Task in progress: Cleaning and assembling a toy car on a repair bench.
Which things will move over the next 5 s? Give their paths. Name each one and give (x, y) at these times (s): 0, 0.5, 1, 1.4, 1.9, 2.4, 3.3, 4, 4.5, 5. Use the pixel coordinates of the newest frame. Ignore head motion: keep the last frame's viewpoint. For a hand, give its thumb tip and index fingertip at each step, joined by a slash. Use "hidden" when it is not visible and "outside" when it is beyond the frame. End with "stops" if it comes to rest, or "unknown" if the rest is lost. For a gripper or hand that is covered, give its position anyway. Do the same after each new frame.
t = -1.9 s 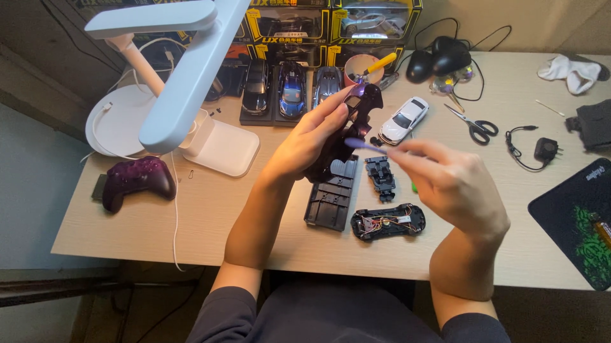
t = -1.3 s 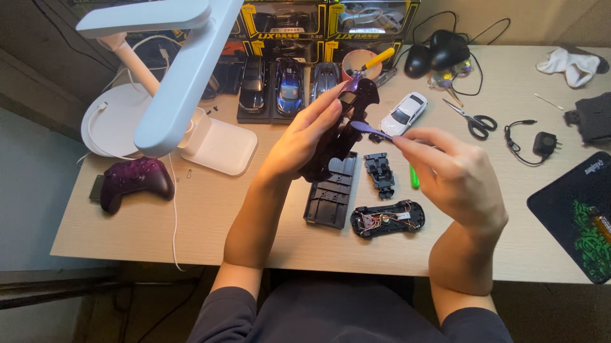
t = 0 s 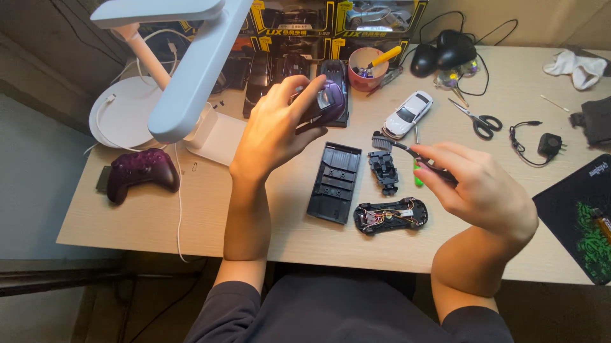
purple toy car body shell: (318, 105) (338, 167) (329, 163) (316, 159) (307, 162) (289, 176) stops
toothbrush: (418, 158) (472, 195) (478, 174) (468, 170) (476, 181) stops
black toy car interior insert: (383, 172) (383, 172) (383, 172) (383, 172) (386, 167) (391, 167) (427, 138) (449, 127) (422, 107) (388, 106)
black toy car chassis with wires: (390, 216) (390, 216) (390, 216) (390, 216) (390, 216) (390, 216) (401, 213) (401, 186) (375, 118) (373, 109)
left hand: (323, 132)/(321, 79) (302, 180)/(304, 150) (302, 177)/(299, 144) (300, 179)/(296, 145) (304, 180)/(294, 153) (305, 186)/(295, 156) (388, 225)/(398, 199) (409, 203)/(401, 177) (374, 98)/(377, 99) (346, 87)/(374, 92)
right hand: (419, 175)/(413, 147) (472, 205)/(466, 188) (471, 178)/(474, 175) (448, 178)/(457, 168) (384, 172)/(398, 158) (388, 176)/(400, 162) (413, 147)/(435, 128) (434, 138)/(459, 122) (412, 117)/(429, 95) (380, 111)/(395, 94)

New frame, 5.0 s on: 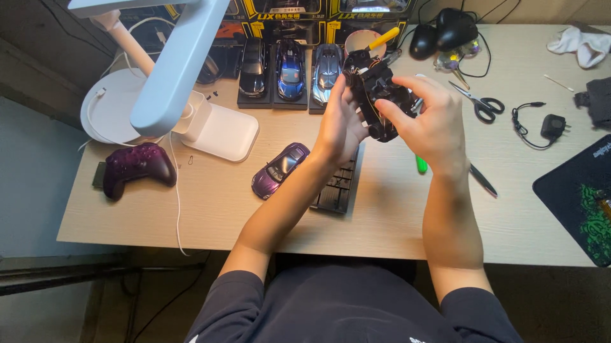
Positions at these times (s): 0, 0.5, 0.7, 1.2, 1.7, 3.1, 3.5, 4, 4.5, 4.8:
black toy car interior insert: (385, 95) (380, 102) (378, 99) (380, 100) (380, 98) (394, 135) stops
black toy car chassis with wires: (370, 98) (369, 99) (366, 98) (368, 99) (368, 99) (383, 147) (380, 147) (382, 148) stops
left hand: (341, 76)/(371, 80) (339, 81)/(368, 78) (339, 82)/(365, 78) (343, 82)/(370, 78) (340, 81)/(370, 76) (365, 87)/(405, 128) (376, 100)/(401, 126) (383, 109)/(403, 112) (387, 112)/(410, 128) (385, 111)/(406, 124)
right hand: (378, 100)/(393, 82) (375, 106)/(378, 96) (380, 103)/(384, 96) (378, 105)/(384, 96) (374, 99)/(384, 90) (423, 129)/(388, 126) (418, 126)/(384, 131) (405, 147)/(383, 129) (405, 146)/(395, 126) (410, 140)/(400, 123)

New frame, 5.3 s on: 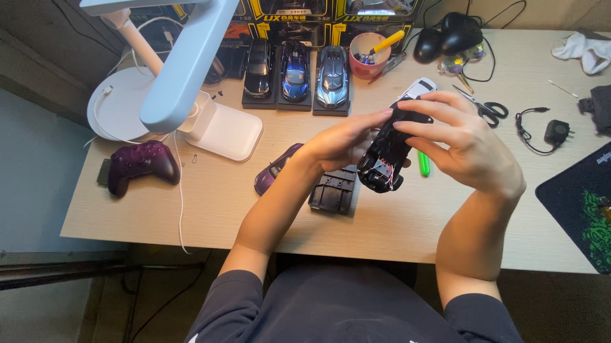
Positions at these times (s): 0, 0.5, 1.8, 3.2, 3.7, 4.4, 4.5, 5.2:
black toy car interior insert: (399, 133) (403, 127) (410, 105) (409, 102) (410, 102) (423, 103) (416, 101) (411, 101)
black toy car chassis with wires: (390, 151) (393, 144) (397, 107) (398, 105) (397, 107) stops
left hand: (391, 113)/(412, 129) (391, 130)/(410, 126) (383, 109)/(393, 82) (377, 114)/(392, 84) (376, 112)/(392, 84) (378, 107)/(395, 88) (379, 108)/(395, 88) (382, 111)/(399, 92)
right hand: (407, 140)/(398, 126) (411, 134)/(425, 82) (403, 114)/(415, 95) (399, 115)/(413, 98) (401, 114)/(415, 96) (416, 113)/(428, 94) (415, 110)/(419, 99) (414, 112)/(417, 103)

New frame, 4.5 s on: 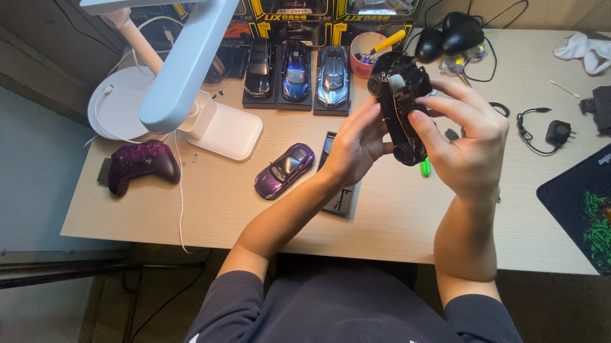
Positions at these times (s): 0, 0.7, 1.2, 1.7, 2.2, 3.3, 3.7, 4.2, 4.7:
black toy car interior insert: (418, 100) (413, 100) (488, 116) (483, 125) (458, 100) (412, 115) stops
left hand: (380, 107)/(396, 87) (384, 111)/(401, 91) (378, 102)/(401, 88) (382, 107)/(401, 97) (382, 108)/(397, 87) (392, 118)/(397, 91) stops
right hand: (417, 109)/(421, 98) (416, 111)/(419, 103) (475, 138)/(564, 61) (496, 129)/(526, 110) (482, 97)/(475, 86) (436, 100)/(429, 109) (436, 104)/(430, 113) (435, 106)/(432, 118) (434, 107)/(441, 128)

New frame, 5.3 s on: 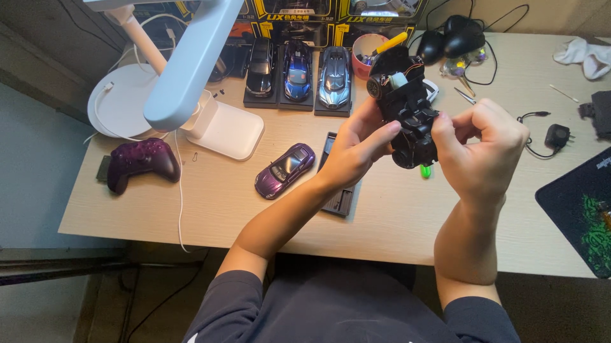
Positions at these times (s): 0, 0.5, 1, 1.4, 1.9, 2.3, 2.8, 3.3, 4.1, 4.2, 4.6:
black toy car interior insert: (412, 122) (411, 123) (411, 127) (410, 128) (414, 135) (412, 139) (409, 137) (415, 136) (412, 128) (410, 125) (426, 116)
black toy car chassis with wires: (402, 109) (401, 110) (402, 113) (402, 119) (408, 122) (408, 125) (405, 127) (403, 125) (403, 118) stops
left hand: (397, 125)/(405, 90) (383, 117)/(398, 90) (395, 120)/(405, 95) (397, 118)/(407, 100) (398, 121)/(410, 107) (396, 118)/(409, 110) (391, 114)/(405, 113) (394, 116)/(408, 109) (394, 120)/(403, 103) (393, 119)/(401, 101) (386, 111)/(401, 101)
right hand: (445, 115)/(455, 140) (442, 114)/(453, 140) (441, 118)/(442, 107) (438, 118)/(429, 118) (433, 114)/(425, 129) (428, 113)/(429, 136) (423, 116)/(426, 136) (424, 113)/(424, 134) (432, 104)/(429, 114) (420, 126)/(436, 97) (419, 146)/(437, 110)

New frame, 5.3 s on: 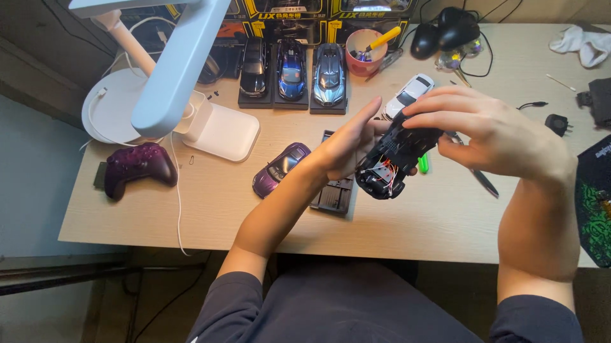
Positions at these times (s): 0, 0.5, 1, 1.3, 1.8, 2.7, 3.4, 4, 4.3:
black toy car interior insert: (409, 141) (392, 147) (355, 156) (348, 158) (347, 167) (344, 164) (347, 164) (347, 167) (351, 173)
black toy car chassis with wires: (391, 160) (383, 166) (353, 166) (346, 168) (346, 173) (343, 174) (345, 176) (344, 177) (348, 183)
left hand: (381, 102)/(420, 140) (382, 135)/(404, 145) (357, 165)/(363, 149) (351, 167)/(354, 152) (350, 175)/(351, 158) (348, 174)/(349, 158) (345, 173)/(348, 164) (346, 173)/(350, 162) (352, 184)/(357, 172)
right hand: (436, 137)/(406, 125) (418, 141)/(382, 133) (372, 149)/(362, 121) (361, 142)/(353, 126) (350, 156)/(347, 141) (349, 167)/(349, 146) (352, 163)/(352, 146) (362, 151)/(361, 134) (367, 148)/(359, 145)

